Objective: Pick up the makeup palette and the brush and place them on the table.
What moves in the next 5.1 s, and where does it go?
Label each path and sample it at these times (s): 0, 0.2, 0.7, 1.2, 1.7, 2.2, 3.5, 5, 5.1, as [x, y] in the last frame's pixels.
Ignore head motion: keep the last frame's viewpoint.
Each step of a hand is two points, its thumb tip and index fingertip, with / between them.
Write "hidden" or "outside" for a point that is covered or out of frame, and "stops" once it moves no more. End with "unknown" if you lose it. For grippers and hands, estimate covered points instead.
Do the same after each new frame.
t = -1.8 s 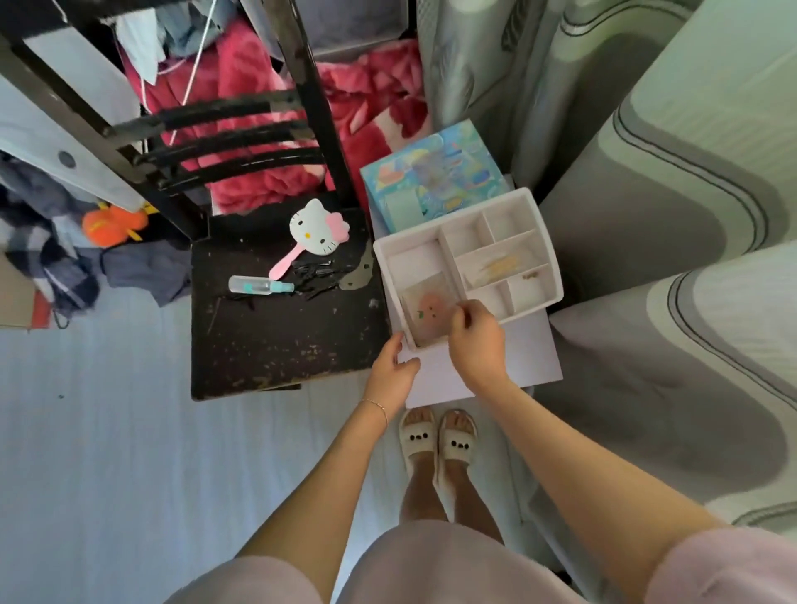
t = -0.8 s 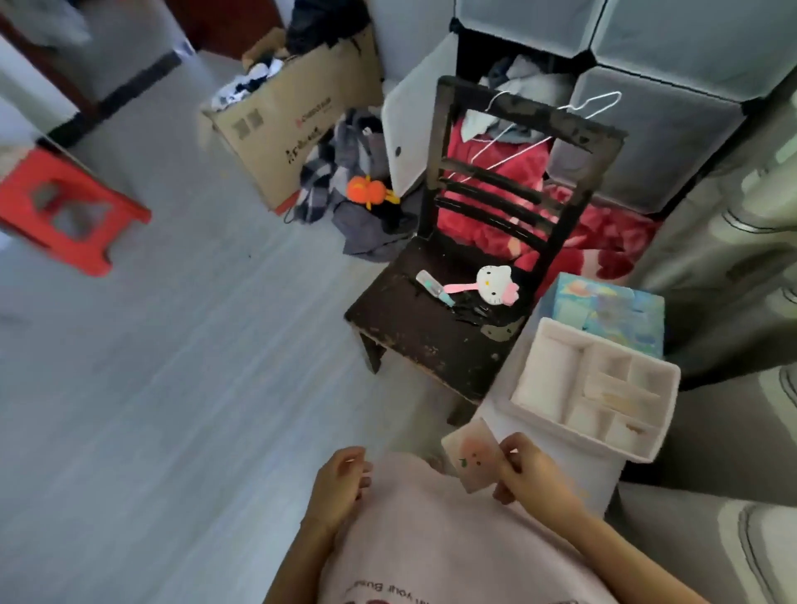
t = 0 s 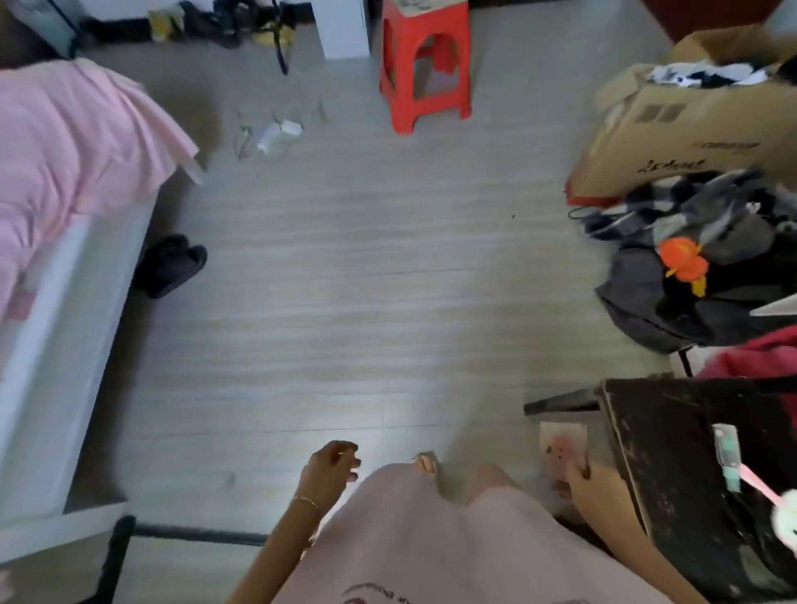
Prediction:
small pink-covered paper notepad: [563, 450] [523, 390] [450, 228] [389, 139] [348, 53] outside outside outside outside
left hand: [348, 454]/[359, 452] [326, 405]/[335, 405] [293, 281]/[301, 279] [256, 167]/[263, 167] [245, 76]/[252, 80] outside outside outside outside
right hand: [566, 451]/[561, 471] [530, 394]/[524, 406] [458, 228]/[454, 238] [389, 133]/[389, 147] [346, 45]/[348, 59] outside outside outside outside

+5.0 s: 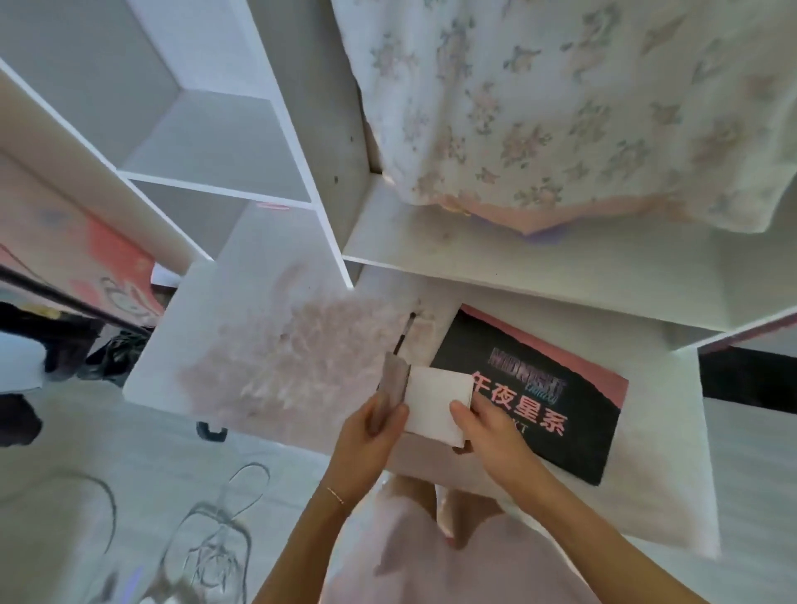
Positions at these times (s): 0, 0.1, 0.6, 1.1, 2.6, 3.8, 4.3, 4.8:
small pink-covered paper notepad: [423, 401] [413, 397] [337, 398] [331, 376] stops
black eyeshadow palette: [533, 392] [533, 392] [524, 394] [525, 385] [497, 451] [505, 456] [508, 439] [518, 434]
left hand: [406, 399]/[407, 403] [387, 389]/[398, 397] [324, 383]/[318, 385] [315, 362]/[297, 352] [412, 427]/[421, 413] [401, 405]/[420, 416] [413, 383]/[426, 394] [448, 432]/[437, 386]
right hand: [450, 395]/[437, 391] [448, 399]/[442, 386] [488, 409]/[482, 394] [492, 388]/[499, 358] [454, 503]/[445, 430] [475, 378]/[474, 337] [473, 395]/[467, 356] [498, 438]/[495, 391]

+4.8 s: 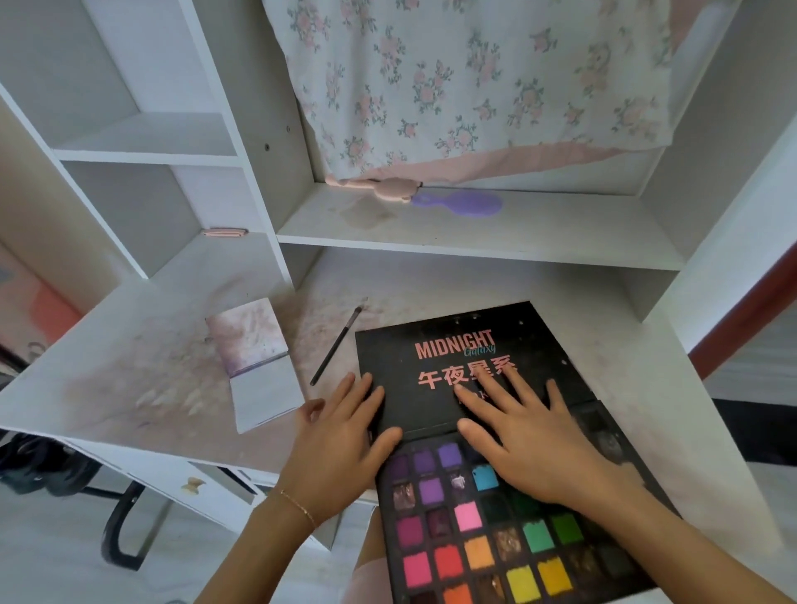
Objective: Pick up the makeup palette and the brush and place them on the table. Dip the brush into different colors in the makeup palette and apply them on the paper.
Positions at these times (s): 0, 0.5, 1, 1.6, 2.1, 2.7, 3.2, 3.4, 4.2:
small pink-covered paper notepad: [258, 365] [258, 365] [258, 365] [260, 364] [265, 367] [289, 389] [336, 393] [350, 407] [353, 404]
black eyeshadow palette: [488, 423] [482, 382] [478, 355] [489, 360] stops
thin black makeup brush: [336, 345] [336, 345] [336, 345] [334, 352] [319, 333] [437, 323] [416, 342] [441, 346] [450, 347]
left hand: [397, 421]/[384, 374] [408, 356]/[393, 325] [371, 374]/[377, 352] [235, 379]/[226, 365] [222, 358]/[218, 340] [252, 369]/[253, 367] [305, 372]/[307, 374] [317, 385]/[321, 387] [315, 380]/[323, 382]
right hand: [459, 418]/[454, 371] [453, 375]/[455, 338] [451, 339]/[451, 313] [340, 342]/[325, 332] [324, 321]/[328, 320] [420, 320]/[421, 319] [399, 340]/[380, 329] [416, 347]/[399, 340] [412, 352]/[412, 367]

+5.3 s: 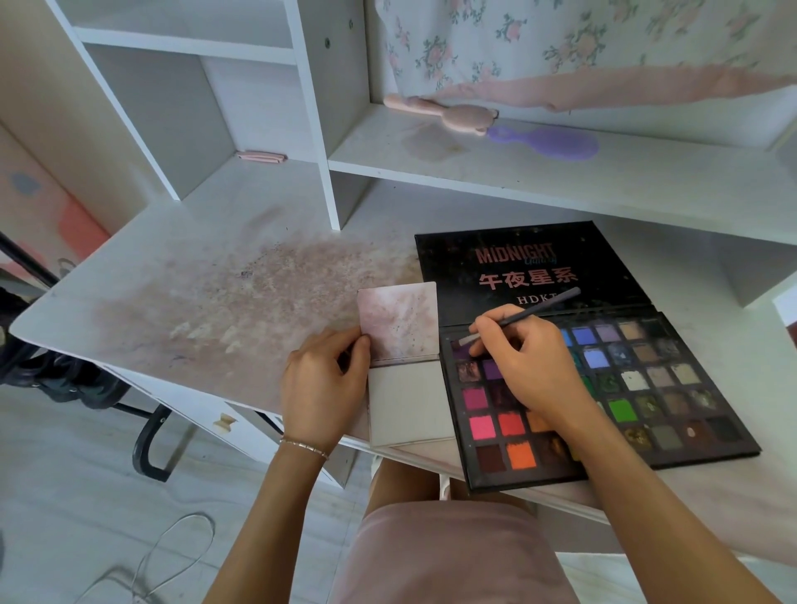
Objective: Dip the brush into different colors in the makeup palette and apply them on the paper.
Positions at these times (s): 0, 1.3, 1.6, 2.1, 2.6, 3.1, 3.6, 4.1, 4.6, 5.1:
thin black makeup brush: [521, 315] [430, 344] [426, 345] [427, 346] [426, 345] [426, 345] [426, 345] [433, 338] [549, 314] [549, 312]
right hand: [475, 317]/[470, 333] [393, 350]/[396, 356] [391, 351]/[396, 357] [392, 354]/[395, 359] [391, 352]/[396, 358] [391, 351]/[396, 359] [390, 353]/[395, 359] [399, 343]/[399, 347] [497, 312]/[484, 304] [505, 324]/[500, 329]

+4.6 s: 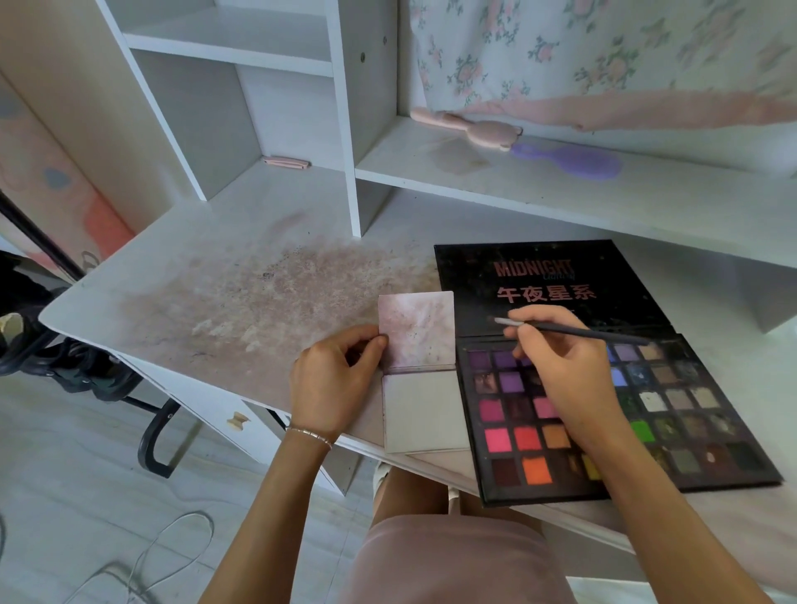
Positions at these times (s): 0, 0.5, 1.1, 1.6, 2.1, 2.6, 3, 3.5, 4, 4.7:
thin black makeup brush: [570, 330] [570, 328] [565, 330] [574, 325] [459, 349] [448, 353] [448, 353] [448, 352] [448, 353] [457, 347]
right hand: [517, 325]/[506, 317] [524, 337]/[519, 342] [521, 339]/[518, 346] [519, 330]/[515, 334] [421, 357]/[417, 362] [415, 362]/[409, 364] [414, 362]/[410, 365] [416, 361]/[411, 365] [414, 362]/[410, 367] [420, 353]/[417, 354]

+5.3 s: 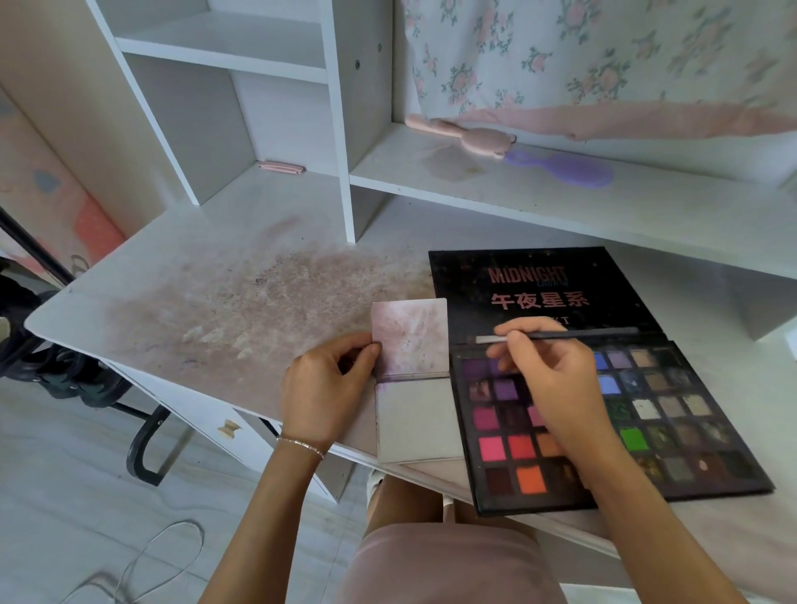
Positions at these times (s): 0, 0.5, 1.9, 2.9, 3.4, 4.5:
thin black makeup brush: [555, 334] [596, 337] [589, 338] [450, 365] stops
right hand: [508, 333]/[493, 333] [552, 338]/[545, 344] [538, 339]/[533, 345] [415, 372]/[413, 377] stops

